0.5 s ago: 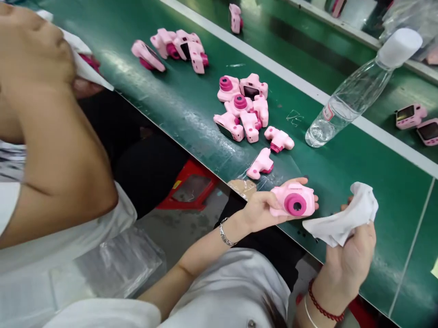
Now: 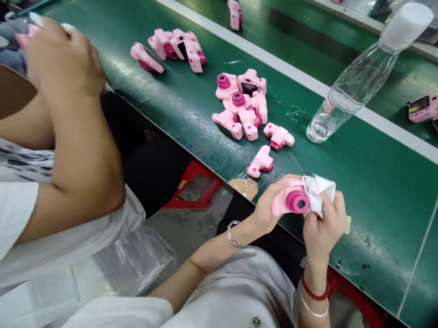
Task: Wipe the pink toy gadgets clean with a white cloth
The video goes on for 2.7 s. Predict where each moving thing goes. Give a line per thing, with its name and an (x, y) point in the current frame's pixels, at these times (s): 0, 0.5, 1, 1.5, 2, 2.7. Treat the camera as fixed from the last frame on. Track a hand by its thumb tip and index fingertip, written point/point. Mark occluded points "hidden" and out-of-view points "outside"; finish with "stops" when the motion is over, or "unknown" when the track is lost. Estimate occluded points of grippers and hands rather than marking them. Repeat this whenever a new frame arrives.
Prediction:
pink toy camera: (291, 200) (298, 192) (301, 189) (310, 190) (305, 192) (302, 205)
white cloth: (319, 191) (330, 205) (342, 219) (301, 223) (351, 212) hidden
left hand: (288, 177)/(304, 182) (287, 159)/(309, 177) (287, 152)/(314, 172) (294, 168)/(330, 187) (295, 174)/(319, 185) (287, 207)/(300, 204)

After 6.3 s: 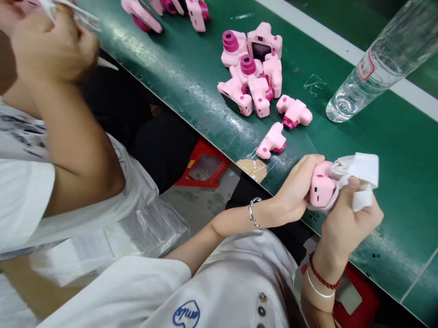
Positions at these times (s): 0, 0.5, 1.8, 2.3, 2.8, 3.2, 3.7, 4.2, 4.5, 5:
pink toy camera: (322, 185) (326, 190) (331, 196) (322, 193) (321, 191) (315, 187) (326, 181) (314, 179) (323, 182) (324, 176)
white cloth: (356, 177) (367, 198) (376, 217) (357, 202) (354, 202) (351, 202) (353, 191) (337, 182) (380, 191) (313, 198)
left hand: (325, 158)/(322, 168) (330, 158)/(326, 171) (337, 161)/(327, 180) (325, 162)/(324, 176) (326, 158)/(318, 173) (329, 152)/(314, 163) (333, 201)/(336, 162) (332, 201)/(332, 154) (327, 202)/(333, 154) (322, 191)/(323, 141)
right hand: (349, 179)/(339, 186) (352, 193)/(348, 210) (382, 208)/(373, 203) (343, 197)/(338, 201) unknown

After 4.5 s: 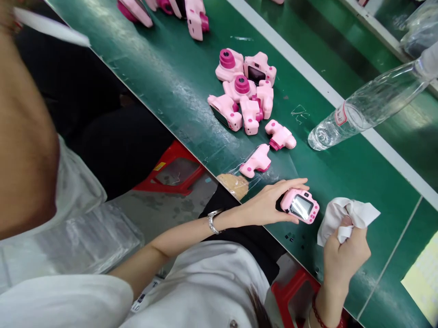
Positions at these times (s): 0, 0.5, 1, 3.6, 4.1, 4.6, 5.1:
pink toy camera: (300, 206) (302, 202) (300, 206) hidden hidden outside outside
pink toy camera: (256, 161) (256, 161) (256, 161) (256, 161) (256, 161) (256, 161) (289, 188)
white cloth: (346, 217) (290, 222) (332, 230) hidden hidden (320, 211) (314, 222)
left hand: (302, 227)/(310, 181) (298, 215)/(303, 168) (303, 228)/(305, 168) (296, 39)/(289, 24) (302, 31)/(297, 9) (261, 178)/(269, 138) (285, 211)/(306, 177)
right hand: (341, 220)/(339, 206) (283, 236)/(272, 221) (353, 231)/(342, 213) unknown

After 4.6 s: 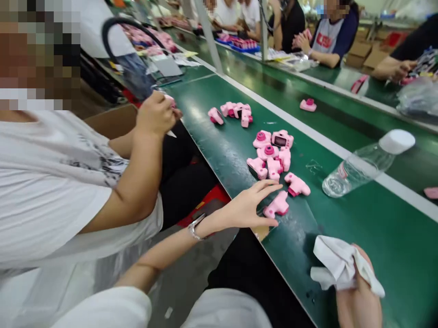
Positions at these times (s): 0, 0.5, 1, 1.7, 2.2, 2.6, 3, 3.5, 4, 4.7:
pink toy camera: (276, 205) (306, 232) (298, 259) (301, 242) (305, 236) (320, 232) (313, 238) (300, 259) (301, 269) (302, 284)
white cloth: (342, 262) (336, 275) (370, 314) (344, 304) (305, 266) (350, 291) (335, 251) (313, 303) (386, 316) (330, 291)
left hand: (279, 219)/(285, 186) (303, 257)/(320, 221) (284, 249)/(327, 267) (279, 220)/(321, 234) (291, 205)/(321, 223) (293, 202)/(330, 232) (305, 224)/(318, 234) (287, 245)/(313, 260) unknown
right hand: (352, 256)/(348, 249) (341, 260)/(334, 247) (375, 293)/(370, 295) (340, 296)/(348, 285) (297, 256)/(291, 248) (360, 291)/(361, 280) (335, 247)/(333, 237) (310, 271)/(311, 264) (395, 302)/(395, 288) (320, 275)/(315, 260)

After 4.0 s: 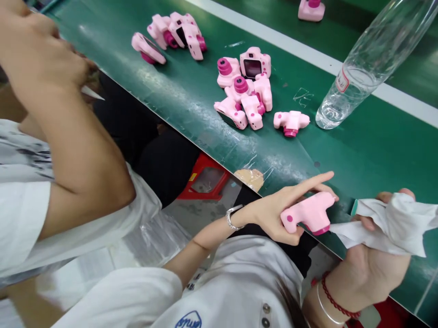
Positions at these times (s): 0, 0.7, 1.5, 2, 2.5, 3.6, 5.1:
pink toy camera: (300, 204) (303, 216) (310, 222) (308, 225) (308, 220) (309, 188) (297, 186)
white cloth: (390, 224) (333, 217) (340, 218) (356, 217) (348, 204) (299, 222) (360, 216)
right hand: (402, 211)/(403, 199) (321, 205)/(315, 193) (325, 207)/(323, 199) (351, 198)/(340, 195) (340, 186)/(336, 186) (295, 215)/(294, 209) (373, 204)/(373, 196)

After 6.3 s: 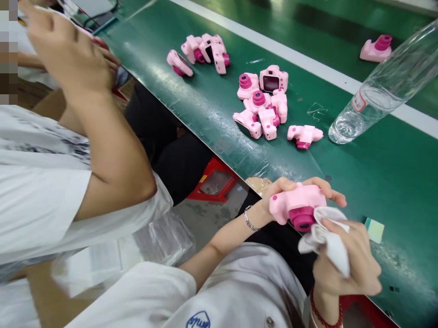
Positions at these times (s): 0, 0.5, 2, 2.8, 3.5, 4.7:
pink toy camera: (297, 205) (329, 201) (315, 208) (314, 198) hidden outside
white cloth: (327, 237) (360, 217) (371, 255) (349, 229) hidden (400, 221)
clear plastic bottle with white cap: (383, 87) (383, 87) (383, 87) (383, 87) (383, 87) (378, 105)
left hand: (295, 182)/(316, 193) (337, 229)/(325, 178) (328, 232)/(328, 195) (333, 235)/(326, 190) (295, 175)/(300, 163) (394, 126)/(435, 142)
right hand: (329, 231)/(332, 219) (357, 209)/(350, 199) (393, 251)/(373, 246) (348, 209)/(342, 201) unknown

